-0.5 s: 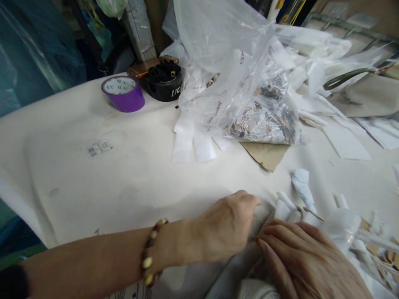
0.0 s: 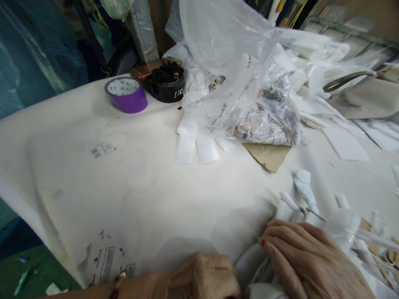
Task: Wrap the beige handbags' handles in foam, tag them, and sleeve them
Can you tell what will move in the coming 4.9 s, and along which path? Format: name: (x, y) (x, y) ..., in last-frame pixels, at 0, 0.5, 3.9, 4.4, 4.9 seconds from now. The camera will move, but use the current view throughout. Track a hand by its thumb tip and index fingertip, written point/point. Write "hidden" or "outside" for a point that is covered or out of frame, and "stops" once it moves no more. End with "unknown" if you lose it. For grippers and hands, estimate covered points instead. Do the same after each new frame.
beige handbag with taped flap: (265, 281) (270, 285) outside outside outside

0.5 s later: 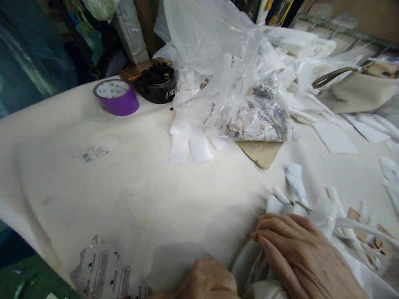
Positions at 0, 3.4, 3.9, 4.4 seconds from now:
beige handbag with taped flap: (265, 278) outside outside outside

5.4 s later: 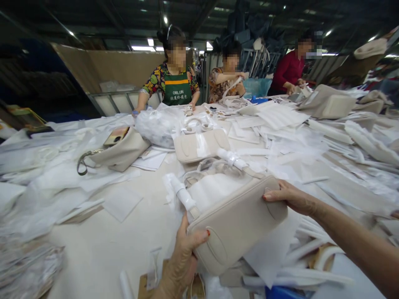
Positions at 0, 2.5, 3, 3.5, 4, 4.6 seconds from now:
beige handbag with foam-wrapped straps: (234, 218) hidden outside hidden hidden hidden

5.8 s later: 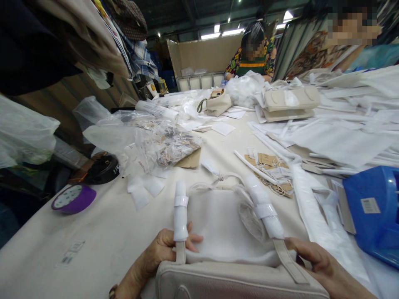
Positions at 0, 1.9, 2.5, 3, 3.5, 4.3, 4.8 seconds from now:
beige handbag with foam-wrapped straps: (231, 270) (231, 267) (230, 272) (228, 267) (240, 275) (240, 275) (237, 277)
left hand: (188, 260)/(194, 251) (190, 254)/(189, 251) (189, 249)/(183, 238) (192, 195)/(182, 193) (204, 208)/(199, 202) (217, 226)/(216, 214) (228, 231)/(227, 212)
right hand: (281, 262)/(294, 275) (273, 255)/(270, 252) (230, 273)/(219, 250) (219, 270)/(214, 246) (219, 268)/(215, 247) (217, 260)/(214, 243) (221, 266)/(213, 250)

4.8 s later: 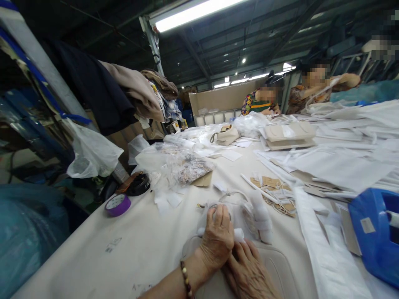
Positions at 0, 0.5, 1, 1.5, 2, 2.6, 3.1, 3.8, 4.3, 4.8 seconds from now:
beige handbag with foam-wrapped straps: (237, 266) (234, 255) (230, 259) (245, 243) (246, 246) (242, 252) (236, 258) stops
left hand: (229, 225)/(230, 215) (235, 231)/(235, 222) (217, 204)/(218, 206) (223, 230)/(228, 226) unknown
right hand: (226, 260)/(220, 246) (231, 261)/(222, 250) (228, 257)/(221, 242) (272, 241)/(261, 232) (265, 223)/(260, 219) (259, 224)/(256, 218) (254, 220)/(252, 220) (250, 223)/(247, 217) stops

